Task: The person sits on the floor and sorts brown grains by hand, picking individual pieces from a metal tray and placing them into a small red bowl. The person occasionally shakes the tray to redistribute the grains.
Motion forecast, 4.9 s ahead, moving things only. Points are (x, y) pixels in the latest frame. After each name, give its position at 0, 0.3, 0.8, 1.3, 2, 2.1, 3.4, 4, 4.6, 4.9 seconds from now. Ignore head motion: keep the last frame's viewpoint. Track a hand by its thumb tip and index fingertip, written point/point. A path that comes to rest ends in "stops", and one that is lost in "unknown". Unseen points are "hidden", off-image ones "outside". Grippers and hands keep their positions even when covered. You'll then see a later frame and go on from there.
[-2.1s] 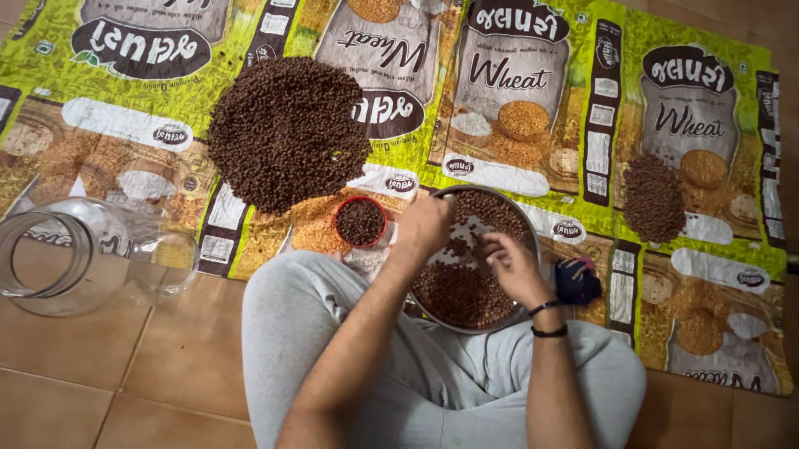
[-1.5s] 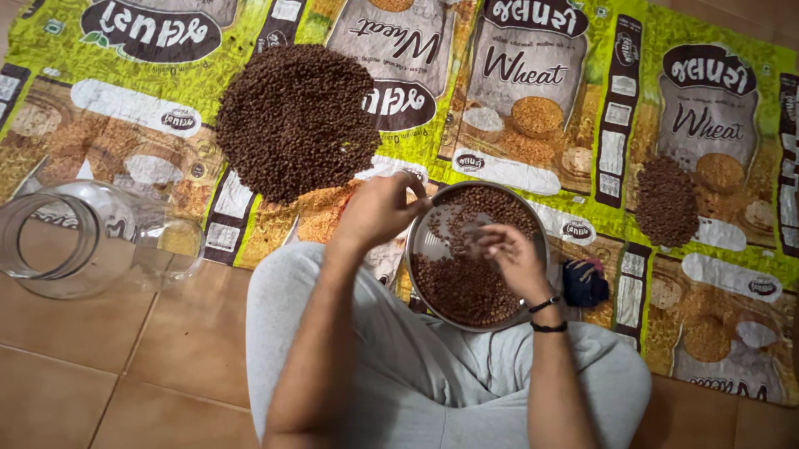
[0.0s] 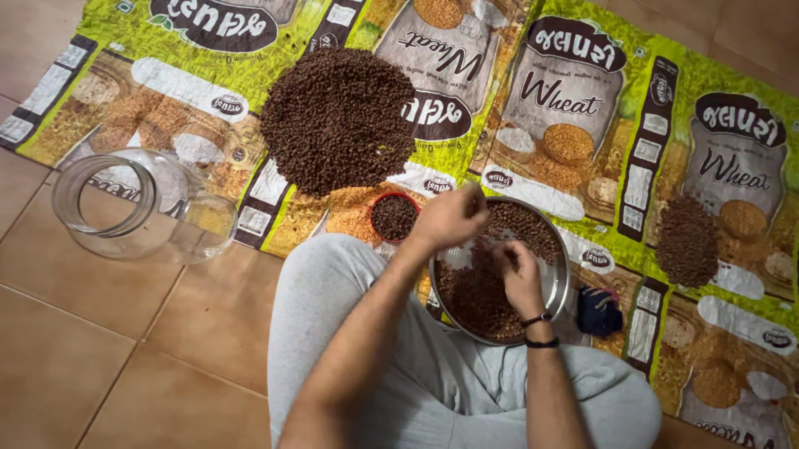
left hand: (479, 212)/(477, 208) (419, 155)/(428, 171) (365, 130)/(379, 141) (352, 132)/(364, 140) (466, 185)/(463, 190) (463, 205)/(453, 203) (458, 219)/(468, 211) (459, 221)/(463, 224) (490, 202)/(492, 190) (471, 184)/(479, 190)
right hand: (497, 252)/(497, 251) (497, 246)/(495, 248) (472, 247)/(471, 248) (457, 239)/(459, 238) (476, 253)/(473, 250) (468, 256)/(467, 256) (513, 251)/(516, 232) (528, 241)/(523, 226) (495, 242)/(499, 235) (488, 240)/(491, 233)

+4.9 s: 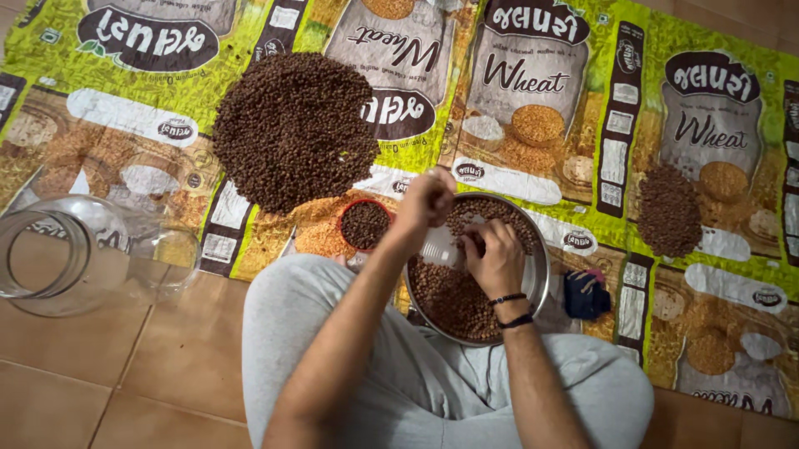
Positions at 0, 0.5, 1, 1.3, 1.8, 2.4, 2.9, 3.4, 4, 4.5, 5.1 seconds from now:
left hand: (443, 181)/(452, 188) (452, 239)/(458, 238) (454, 233)/(455, 233) (459, 192)/(461, 205) (447, 225)/(455, 224) (452, 231)/(462, 222) (473, 244)/(478, 239) (479, 245)/(484, 235) (486, 249)/(492, 247) (477, 247)/(492, 244) (486, 246)/(497, 240)
right hand: (467, 238)/(470, 230) (522, 227)/(517, 224) (494, 251)/(489, 239) (474, 254)/(471, 245) (510, 240)/(503, 237) (524, 255)/(518, 235) (509, 259)/(507, 247) (509, 261)/(510, 259) (515, 261)/(518, 251) (550, 248)/(540, 244) (545, 258)/(540, 240)

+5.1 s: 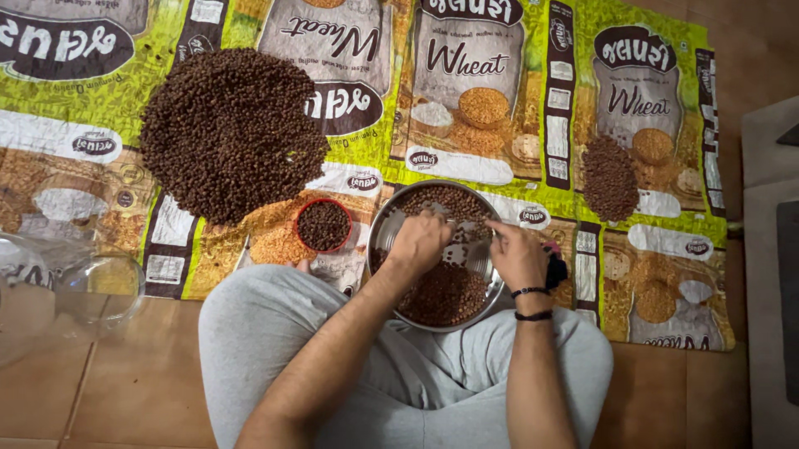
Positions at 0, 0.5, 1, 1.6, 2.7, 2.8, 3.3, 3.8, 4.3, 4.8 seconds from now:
left hand: (438, 234)/(447, 227) (445, 206)/(439, 219) (457, 235)/(463, 232) (466, 237)/(468, 237) (441, 176)/(455, 194) (439, 175)/(453, 192) (469, 201)/(474, 218) (455, 229)/(463, 227) (462, 234)/(468, 232) (447, 186)/(456, 203)
right hand: (493, 239)/(487, 222) (476, 239)/(477, 231) (486, 243)/(479, 228) (492, 240)/(492, 233) (507, 244)/(502, 238) (511, 239)/(504, 234) (498, 249)/(499, 238) (499, 250)/(503, 246) (559, 239)/(546, 231) (493, 245)/(497, 239)

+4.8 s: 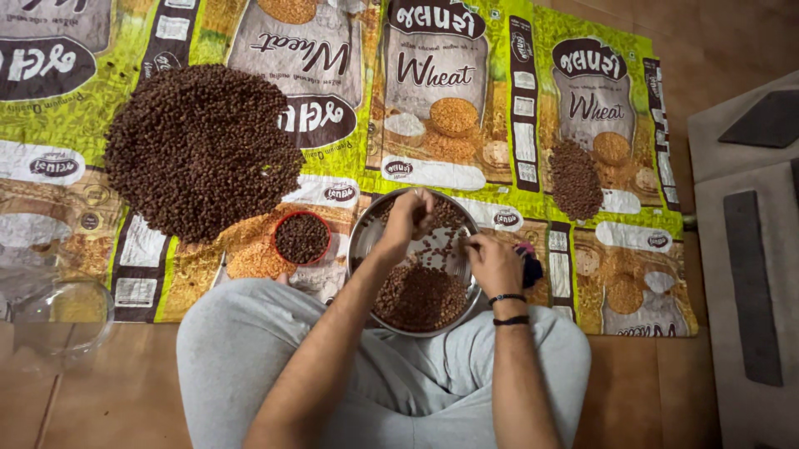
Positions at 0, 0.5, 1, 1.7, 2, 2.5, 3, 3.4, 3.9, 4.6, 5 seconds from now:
left hand: (418, 193)/(428, 209) (433, 227)/(433, 226) (428, 236)/(432, 234) (426, 205)/(426, 210) (417, 191)/(423, 206) (451, 225)/(468, 243) (436, 212)/(432, 230) (347, 181)/(355, 196) (277, 204)/(270, 205) (281, 212)/(278, 202) (283, 207)/(282, 199)
right hand: (466, 249)/(469, 242) (469, 237)/(469, 225) (460, 236)/(463, 231) (468, 231)/(466, 228) (458, 232)/(454, 226) (449, 237)/(441, 223) (465, 240)/(458, 226) (466, 259)/(453, 251) (457, 263)/(445, 257) (427, 256)/(416, 239) (406, 258)/(398, 236)

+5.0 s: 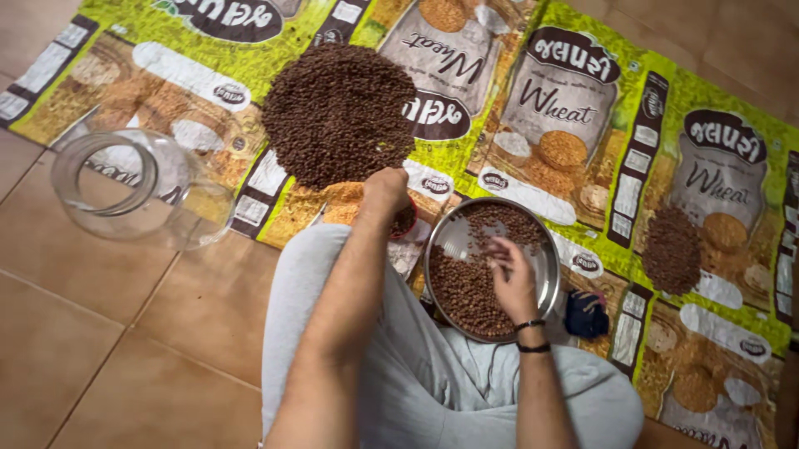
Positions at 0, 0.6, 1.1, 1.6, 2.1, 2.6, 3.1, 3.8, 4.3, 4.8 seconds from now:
left hand: (400, 191)/(400, 185) (402, 188)/(404, 183) (415, 186)/(417, 179) (433, 191)/(439, 189) (453, 213)/(455, 211) (451, 216)/(455, 215) (457, 221)/(461, 216) (458, 226)/(457, 221) (460, 225)/(462, 221) (459, 231)/(462, 228)
right hand: (495, 265)/(494, 242) (469, 255)/(466, 233) (453, 247)/(450, 222) (488, 252)/(482, 241) (477, 240)/(468, 220) (508, 247)/(508, 237) (512, 241)/(513, 236) (499, 244)/(499, 236) (536, 237)/(531, 235) (487, 247)/(495, 244)

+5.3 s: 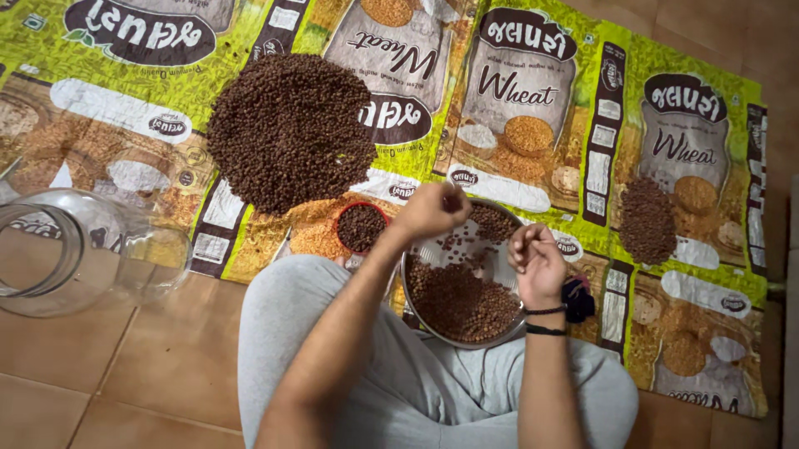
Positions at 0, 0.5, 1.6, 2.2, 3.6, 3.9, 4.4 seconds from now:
left hand: (463, 212)/(466, 211) (486, 213)/(481, 256) (427, 217)/(431, 219) (435, 229)/(439, 227) (451, 246)/(449, 242) (460, 251)/(453, 246) (457, 255)/(457, 255)
right hand: (535, 244)/(531, 239) (511, 241)/(499, 242) (494, 251)/(493, 236) (477, 261)/(473, 250) (475, 260)/(469, 248) (472, 262)/(468, 254) (479, 255)/(479, 247)

